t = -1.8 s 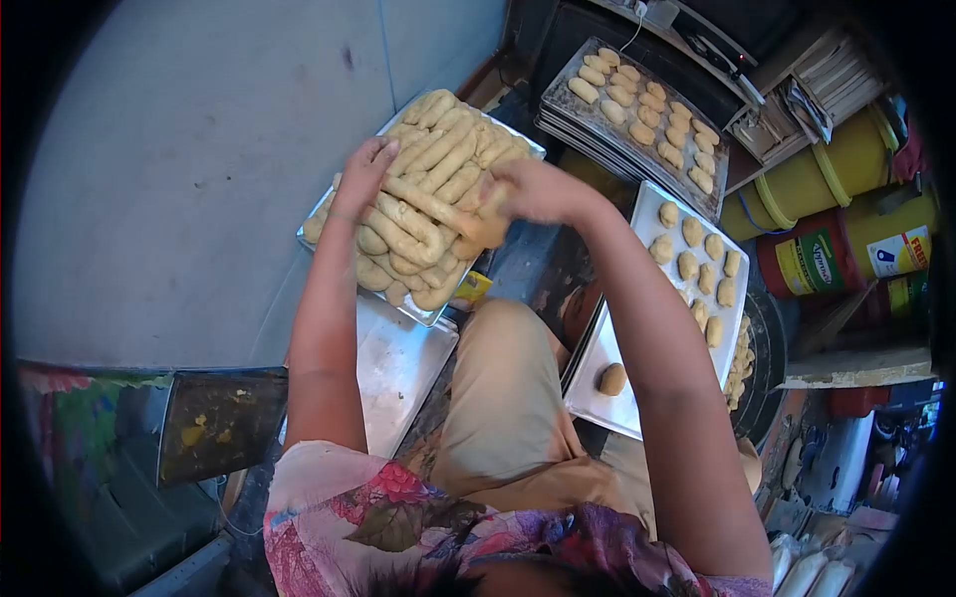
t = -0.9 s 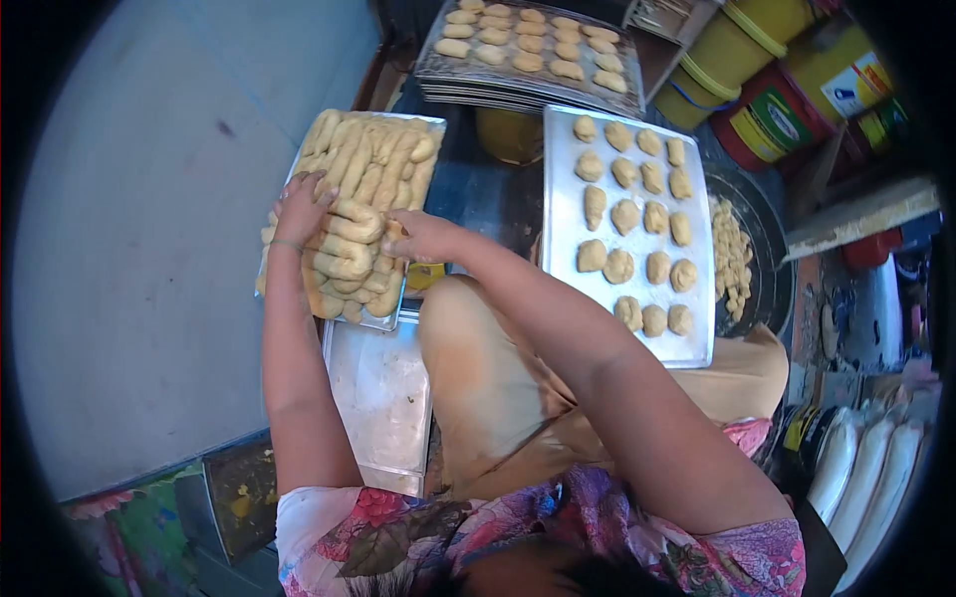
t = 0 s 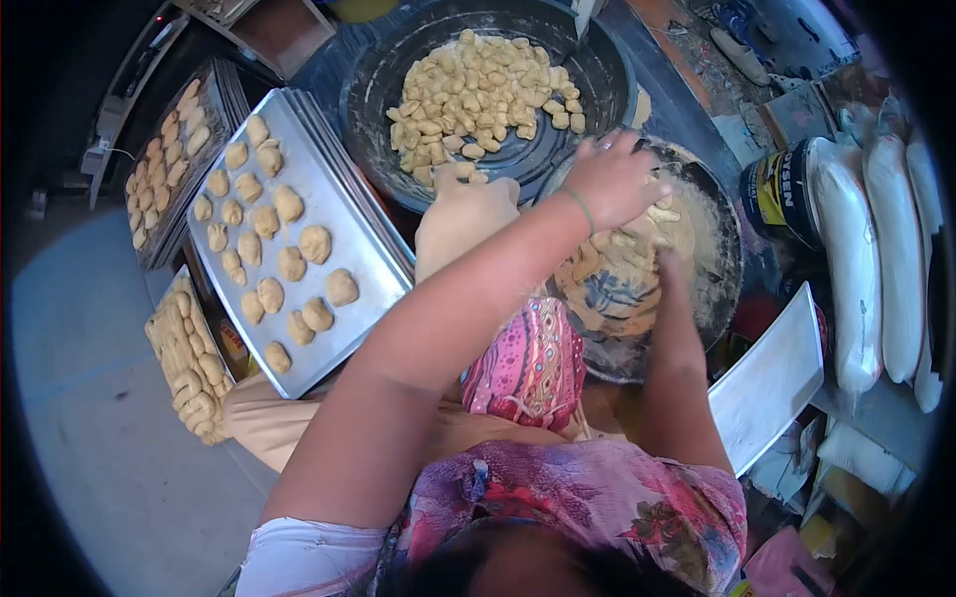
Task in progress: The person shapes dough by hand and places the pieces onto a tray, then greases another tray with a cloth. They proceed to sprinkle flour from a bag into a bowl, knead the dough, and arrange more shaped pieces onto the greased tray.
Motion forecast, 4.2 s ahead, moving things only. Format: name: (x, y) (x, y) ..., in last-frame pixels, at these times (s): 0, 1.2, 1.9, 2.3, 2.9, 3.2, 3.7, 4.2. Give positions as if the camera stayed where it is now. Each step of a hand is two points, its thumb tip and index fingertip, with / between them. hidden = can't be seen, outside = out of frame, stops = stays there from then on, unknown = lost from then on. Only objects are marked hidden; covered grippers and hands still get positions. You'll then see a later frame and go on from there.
empty metal baking tray: (769, 381) (757, 390) (768, 256) (225, 377) (251, 586) (291, 557) (257, 532) (257, 532)
left hand: (654, 199)/(634, 168) (606, 238)/(591, 218) (393, 275)/(421, 229) (166, 474)/(170, 434) (335, 557)/(341, 543) (385, 540)/(396, 532) (329, 513)/(337, 512) (201, 360)/(168, 335)
right hand: (651, 240)/(655, 242) (741, 373)/(749, 332) (762, 322)/(756, 288) (429, 382)/(403, 308) (330, 552)/(326, 540) (336, 536)/(344, 518) (288, 511)/(290, 495) (382, 254)/(360, 208)

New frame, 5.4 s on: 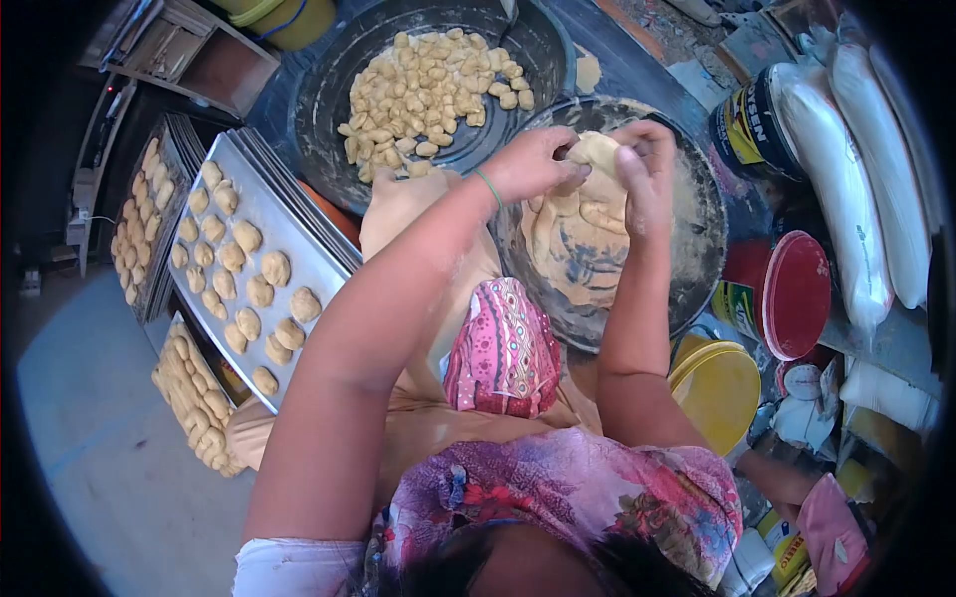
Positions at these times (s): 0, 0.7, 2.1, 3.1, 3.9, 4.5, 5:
metal tray piled with dough ropes: (196, 397) (196, 397) (196, 397) (196, 397) (196, 397) (207, 405) (206, 414)
long dough rope: (595, 154) (574, 203) (672, 168) (166, 448) (167, 394) (184, 401) (181, 406)
left hand: (585, 174)/(576, 160) (548, 130)/(551, 115) (541, 295)/(551, 240) (137, 478)/(133, 473) (173, 414)/(172, 412) (196, 457)/(204, 450) (238, 476)/(243, 459)
right hand: (615, 154)/(632, 124) (599, 254)/(601, 245) (753, 293)/(725, 156) (175, 414)/(164, 400) (173, 399)/(162, 381) (184, 363)/(192, 364) (168, 352)/(170, 331)

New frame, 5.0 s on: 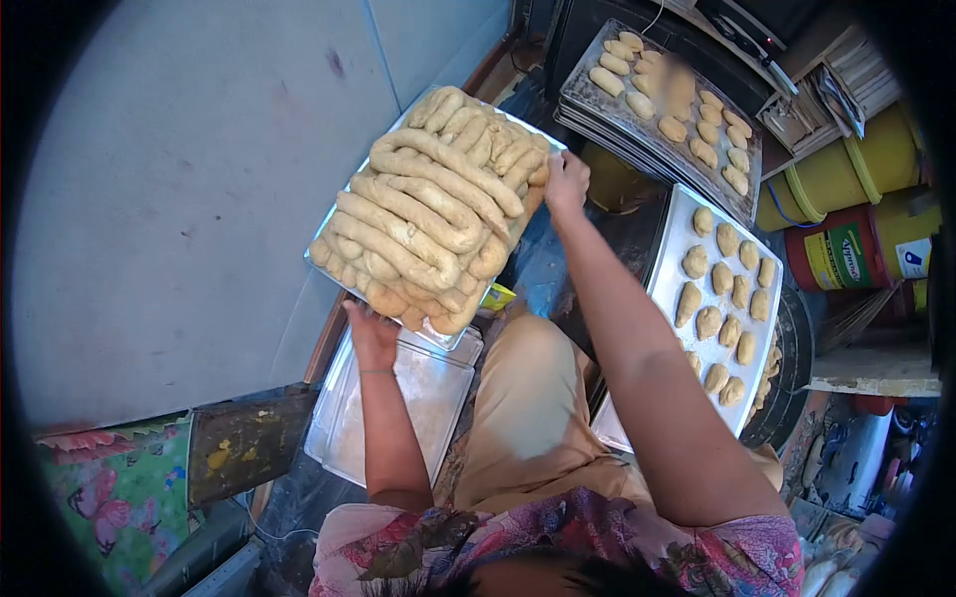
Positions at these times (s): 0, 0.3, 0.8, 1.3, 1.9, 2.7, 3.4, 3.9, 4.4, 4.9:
metal tray piled with dough ropes: (433, 213) (431, 217) (432, 228) (420, 265) (399, 298) outside outside outside outside outside
long dough rope: (430, 212) (428, 212) (422, 235) (398, 299) (342, 365) outside outside outside outside outside
long dough rope: (445, 167) (443, 169) (441, 193) (418, 260) (375, 306) outside outside outside outside outside
left hand: (345, 296)/(366, 286) (358, 302)/(374, 286) (347, 306)/(358, 289) (323, 355)/(333, 336) (238, 421)/(262, 391) outside outside/(702, 595) outside outside outside/(687, 584)
right hand: (551, 156)/(570, 153) (561, 131)/(566, 134) (567, 167)/(557, 161) (506, 170)/(515, 182) (537, 176)/(539, 195) (755, 588)/(748, 580) outside outside outside outside

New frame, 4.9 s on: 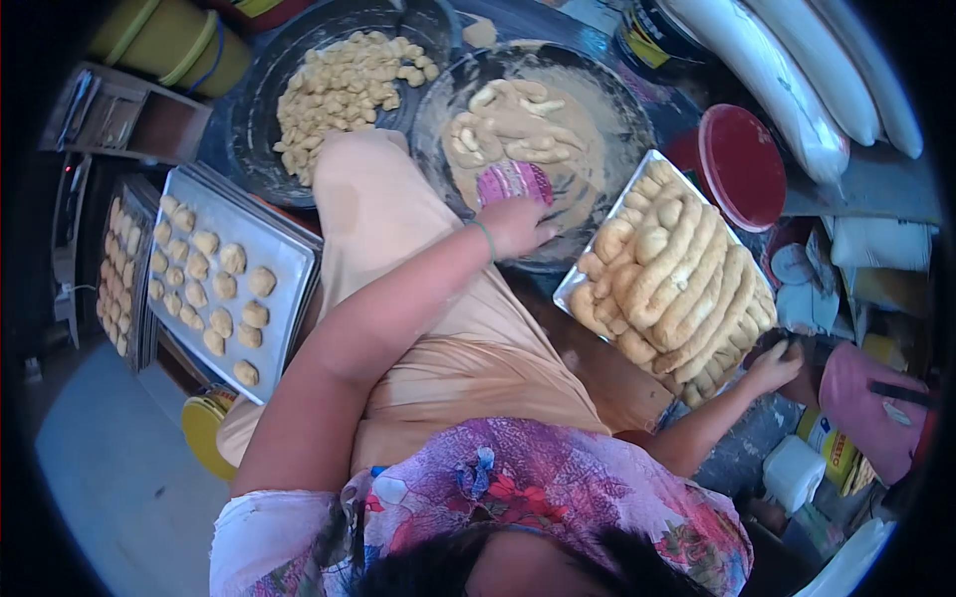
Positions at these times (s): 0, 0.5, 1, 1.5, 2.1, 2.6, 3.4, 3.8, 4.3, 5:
pink patterned cloth: (514, 185) (510, 188) (487, 89) (214, 395) (245, 527) (288, 508) hidden hidden hidden hidden
long dough rope: (538, 151) (538, 151) (538, 151) (538, 151) (538, 151) (538, 151) (538, 151) (524, 149) (508, 151) (552, 130)
left hand: (558, 233)/(549, 215) (214, 314)/(220, 284) (198, 311)/(209, 289) (216, 390)/(219, 361) (242, 559)/(236, 536) (253, 518)/(258, 522) (434, 108)/(426, 89) (433, 108)/(423, 101) (432, 110)/(420, 105) (430, 124)/(418, 118)
right hand: (783, 342)/(798, 346) (518, 188)/(531, 192) (497, 110)/(500, 99) (279, 401)/(257, 395) (309, 457)/(282, 471) (281, 442)/(263, 421) (481, 183)/(490, 187) (481, 127)/(512, 126) (517, 139)/(527, 135) (563, 79)/(548, 74)

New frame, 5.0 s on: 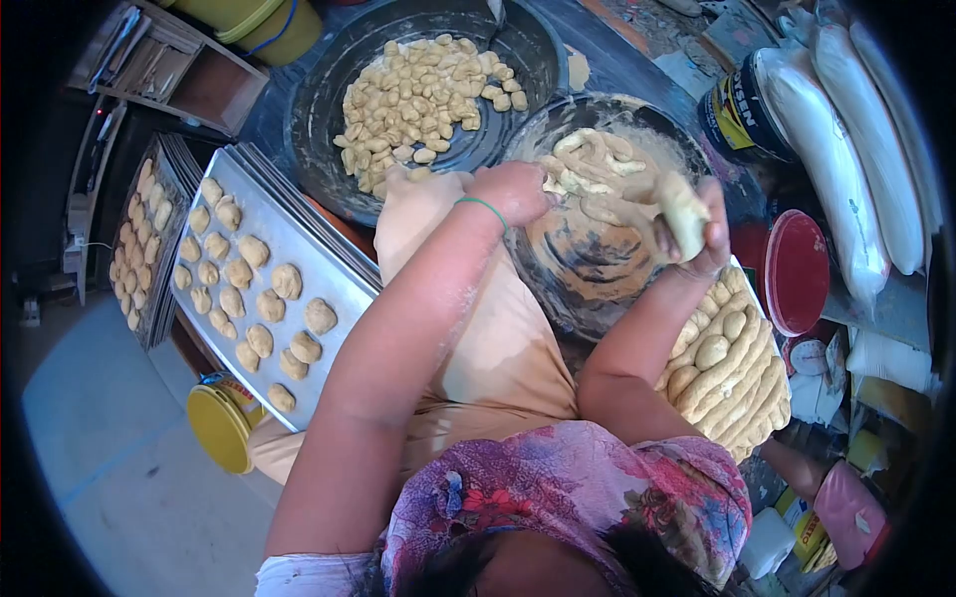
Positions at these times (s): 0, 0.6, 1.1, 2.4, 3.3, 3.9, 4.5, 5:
long dough rope: (642, 212) (550, 203) (564, 247) (694, 221) (756, 379) (800, 429) (838, 453) (767, 458)
left hand: (556, 199)/(536, 182) (545, 198)/(528, 184) (557, 203)/(536, 186) (672, 94)/(687, 107) (718, 363)/(781, 280) (858, 435)/(844, 430) (800, 484)/(807, 470) (716, 522)/(729, 521)
right hand: (722, 228)/(701, 206) (503, 201)/(507, 191) (553, 245)/(546, 242) (681, 214)/(724, 183) (636, 368)/(638, 273) (766, 458)/(781, 431) (786, 470)/(823, 460) (787, 429)/(793, 415)

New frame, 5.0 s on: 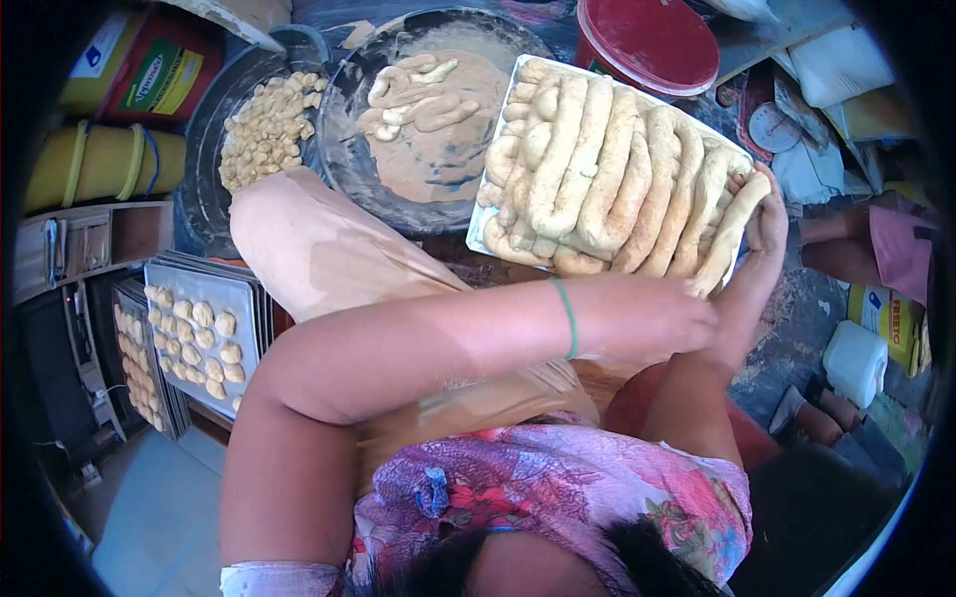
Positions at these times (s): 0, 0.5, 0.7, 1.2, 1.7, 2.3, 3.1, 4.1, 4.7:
long dough rope: (732, 224) (720, 210) (714, 210) (719, 215) (727, 195) stops
long dough rope: (436, 113) (436, 113) (436, 113) (436, 113) (436, 113) (436, 113) (413, 113) (338, 101) (387, 111)
left hand: (672, 343)/(703, 335) (506, 287)/(528, 260) (461, 275)/(480, 247) (428, 271)/(443, 253) (423, 257)/(433, 233) (289, 107)/(282, 102) (270, 81)/(273, 79) (317, 130)/(324, 123) (318, 113)/(319, 113)
right hand: (756, 187)/(753, 166) (748, 130)/(744, 121) (731, 139)/(738, 128) (751, 187)/(755, 183) (728, 169)/(742, 168) (401, 156)/(409, 157) (432, 112)/(446, 100) (363, 100)/(359, 94) (431, 105)/(429, 92)

